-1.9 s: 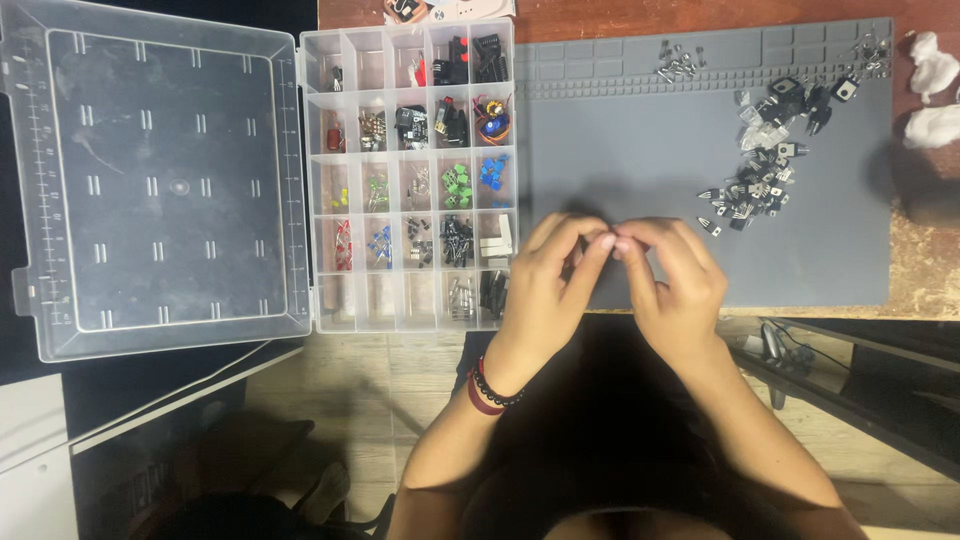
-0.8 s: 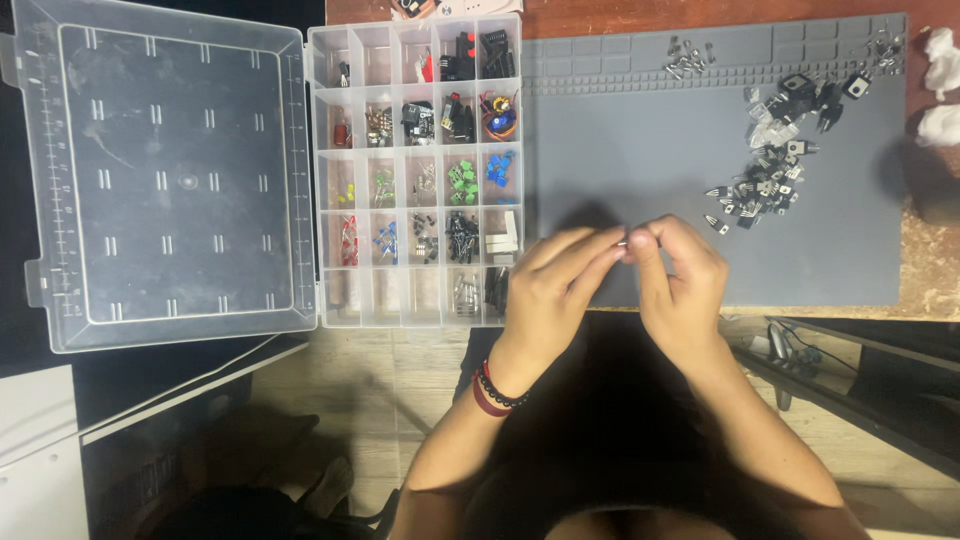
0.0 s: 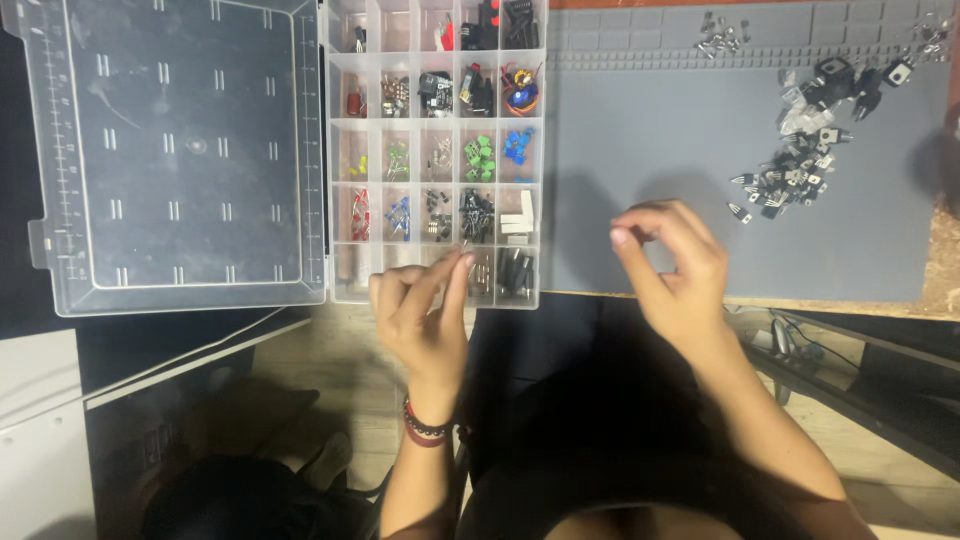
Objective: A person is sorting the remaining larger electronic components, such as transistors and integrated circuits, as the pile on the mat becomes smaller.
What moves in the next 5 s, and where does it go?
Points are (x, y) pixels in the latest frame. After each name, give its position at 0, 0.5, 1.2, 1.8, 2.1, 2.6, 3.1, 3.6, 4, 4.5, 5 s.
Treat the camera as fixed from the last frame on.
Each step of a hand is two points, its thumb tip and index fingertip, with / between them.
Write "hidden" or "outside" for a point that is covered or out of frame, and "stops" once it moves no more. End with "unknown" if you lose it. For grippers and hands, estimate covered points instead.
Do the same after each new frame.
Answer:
small glass fuse: hidden hidden hidden hidden hidden (648, 226) (642, 221) (634, 223) (623, 216) (644, 222) (644, 248)
left hand: (466, 259)/(453, 257) (464, 274)/(462, 279) (481, 262)/(473, 264) (571, 242)/(564, 234) (585, 243)/(584, 226) (633, 226)/(655, 211) (637, 223)/(634, 217) (622, 226)/(631, 215) (624, 225)/(618, 233) (639, 233)/(642, 212) (633, 246)/(651, 235)
right hand: (620, 227)/(617, 226) (609, 230)/(610, 230) (724, 141)/(708, 149) (753, 49)/(750, 27) (743, 55)/(748, 62) (654, 221)/(657, 185) (637, 225)/(639, 212) (644, 222)/(628, 232) (631, 229)/(626, 212) (652, 223)/(643, 225) (640, 243)/(629, 244)

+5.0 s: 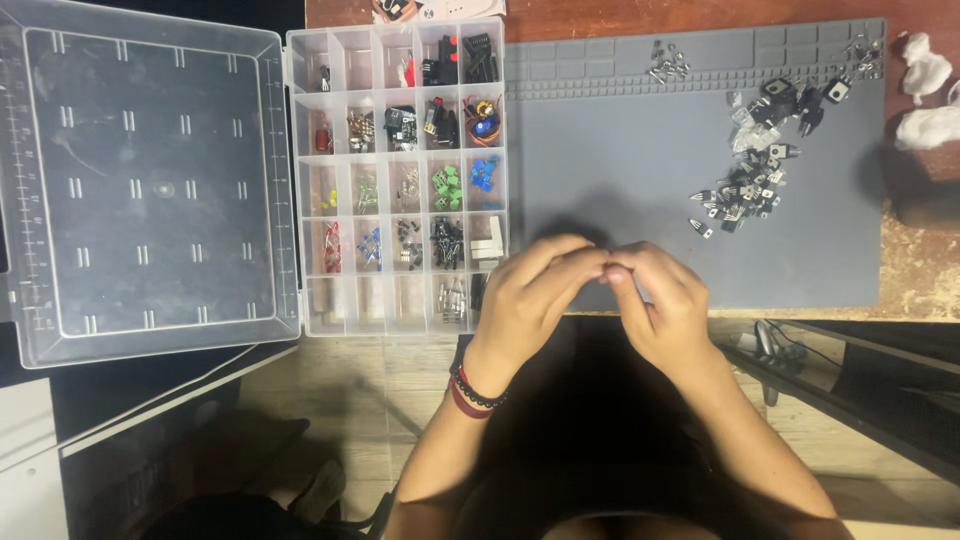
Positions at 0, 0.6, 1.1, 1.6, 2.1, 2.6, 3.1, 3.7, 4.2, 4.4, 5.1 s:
small glass fuse: (607, 267) (603, 265) (594, 270) (598, 256) (588, 266) (450, 285) hidden hidden hidden hidden hidden
left hand: (596, 266)/(612, 255) (602, 272)/(609, 257) (582, 270)/(593, 258) (592, 262)/(594, 247) (579, 273)/(590, 259) (442, 298)/(440, 282) (454, 306)/(446, 289) (533, 301)/(529, 287) (543, 296)/(542, 292) (539, 288)/(539, 280) (566, 236)/(567, 228)
right hand: (604, 262)/(594, 263) (602, 261)/(603, 256) (603, 265)/(587, 266) (602, 260)/(601, 252) (593, 263)/(588, 290) (733, 175)/(704, 218) (743, 128)/(729, 177) (700, 71)/(714, 94) (696, 58)/(697, 57) (720, 51)/(716, 46) (586, 229)/(576, 221)

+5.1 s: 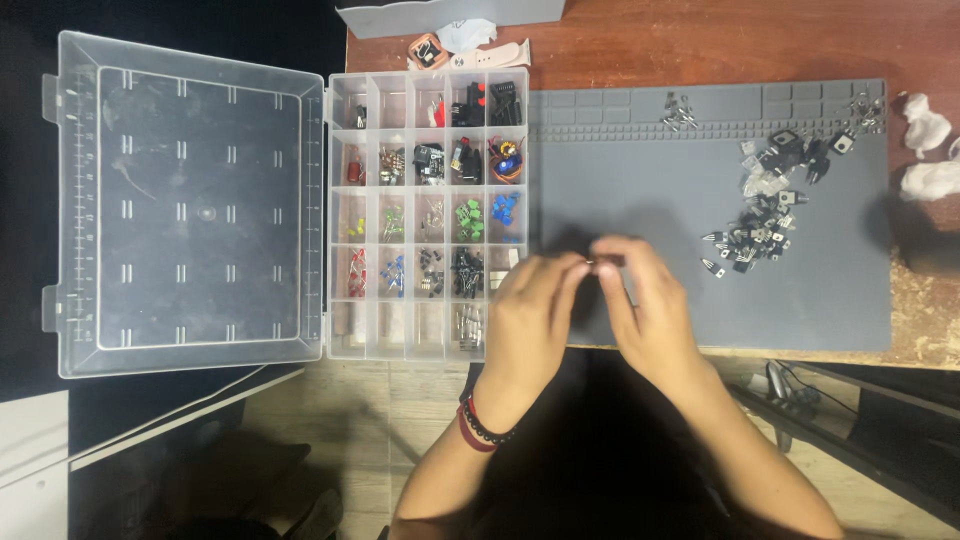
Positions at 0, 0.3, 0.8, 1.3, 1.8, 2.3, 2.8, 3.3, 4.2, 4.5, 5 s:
small glass fuse: (590, 262) (587, 275) (603, 286) (600, 281) (602, 286) (519, 307) (465, 322) hidden hidden hidden hidden
small glass fuse: hidden hidden hidden hidden hidden hidden hidden hidden hidden (600, 220) (593, 262)
left hand: (586, 270)/(586, 263) (578, 273)/(576, 292) (591, 287)/(600, 279) (591, 281)/(586, 281) (592, 293)/(599, 283) (525, 321)/(521, 311) (469, 326)/(461, 324) (499, 320)/(495, 310) (537, 293)/(539, 278) (558, 264)/(557, 238) (582, 267)/(589, 255)
right hand: (604, 265)/(594, 256) (593, 281)/(587, 269) (613, 277)/(601, 280) (599, 289)/(595, 275) (608, 284)/(597, 297) (606, 286)/(607, 307) (601, 286)/(602, 306) (688, 170)/(687, 177) (717, 94)/(713, 97) (600, 222)/(606, 221) (590, 263)/(588, 258)

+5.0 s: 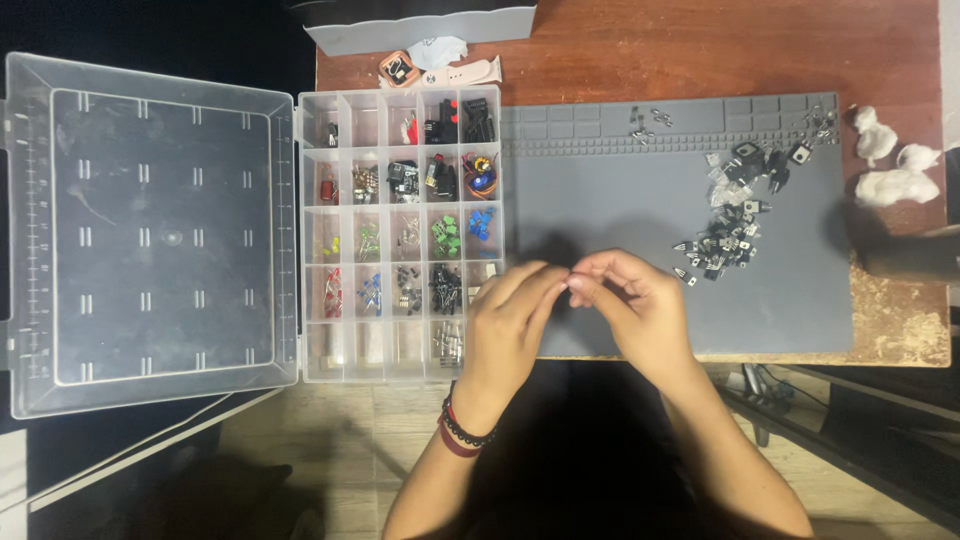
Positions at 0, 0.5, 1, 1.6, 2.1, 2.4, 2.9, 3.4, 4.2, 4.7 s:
small glass fuse: (570, 279) (570, 280) (576, 278) (568, 283) (553, 283) (567, 285) (555, 305) (450, 336) hidden hidden
left hand: (560, 285)/(566, 273) (562, 276)/(558, 277) (557, 290)/(576, 278) (562, 281)/(562, 279) (544, 272)/(547, 286) (564, 291)/(568, 280) (544, 310)/(550, 297) (448, 346)/(441, 341) (517, 304)/(505, 286) (538, 295)/(529, 278)
right hand: (567, 279)/(565, 275) (570, 285)/(570, 274) (580, 279)/(570, 304) (572, 281)/(570, 283) (560, 292)/(556, 284) (577, 285)/(573, 280) (558, 308)/(554, 313) (566, 288)/(567, 303) (674, 117)/(669, 102) (668, 118)/(669, 115)

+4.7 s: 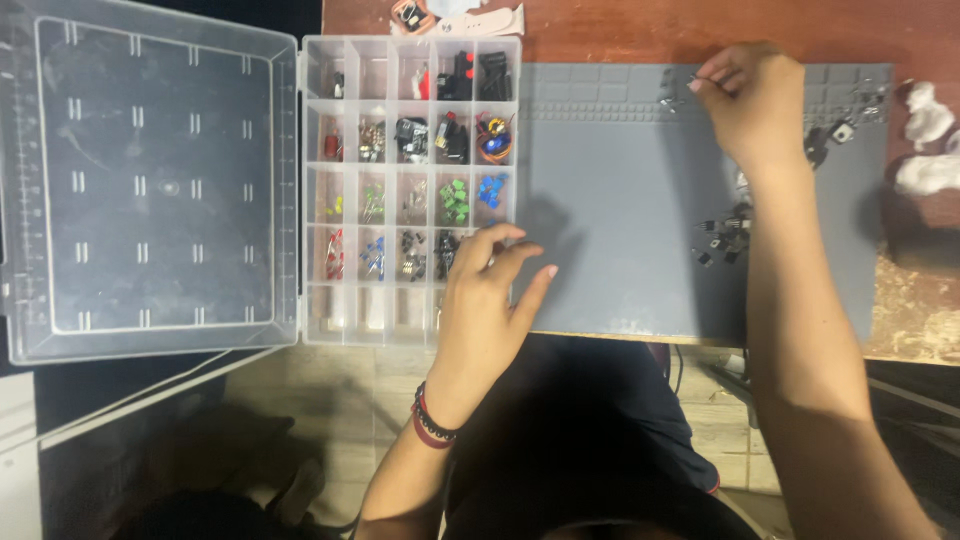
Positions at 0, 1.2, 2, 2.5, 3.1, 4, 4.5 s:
small glass fuse: (694, 79) (574, 226) (581, 240) (592, 251) (581, 254) (442, 313) hidden
left hand: (547, 269)/(539, 251) (572, 233)/(571, 223) (578, 246)/(578, 236) (577, 261)/(589, 250) (579, 263)/(578, 244) (446, 319)/(440, 316) (457, 318)/(448, 299)
right hand: (699, 83)/(701, 80) (581, 231)/(569, 234) (588, 240)/(581, 234) (600, 246)/(581, 270) (599, 250)/(582, 265) (630, 212)/(615, 245) (646, 187)/(641, 221)

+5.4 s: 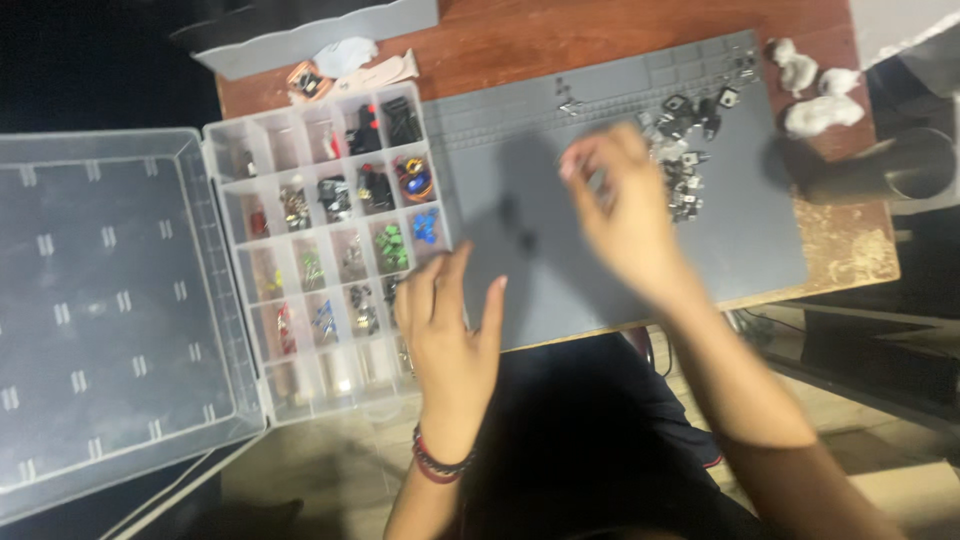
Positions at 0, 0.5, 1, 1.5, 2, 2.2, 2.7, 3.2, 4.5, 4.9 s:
small glass fuse: (566, 165) (539, 241) (539, 256) (537, 268) (538, 274) (537, 272) (546, 281) (451, 320) hidden hidden
left hand: (498, 276)/(470, 247) (536, 257)/(540, 233) (534, 264)/(535, 257) (533, 272)/(535, 270) (532, 273)/(534, 273) (537, 280)/(536, 273) (542, 292)/(543, 272) (444, 337)/(436, 328) (450, 344)/(459, 322) (488, 296)/(480, 279)
right hand: (564, 170)/(565, 169) (544, 242)/(540, 233) (544, 253)/(539, 263) (544, 269)/(539, 265) (544, 273)/(540, 262) (547, 268)/(542, 277) (555, 266)/(562, 315) (530, 325)/(537, 318) (580, 117)/(576, 114) (575, 122)/(574, 119)

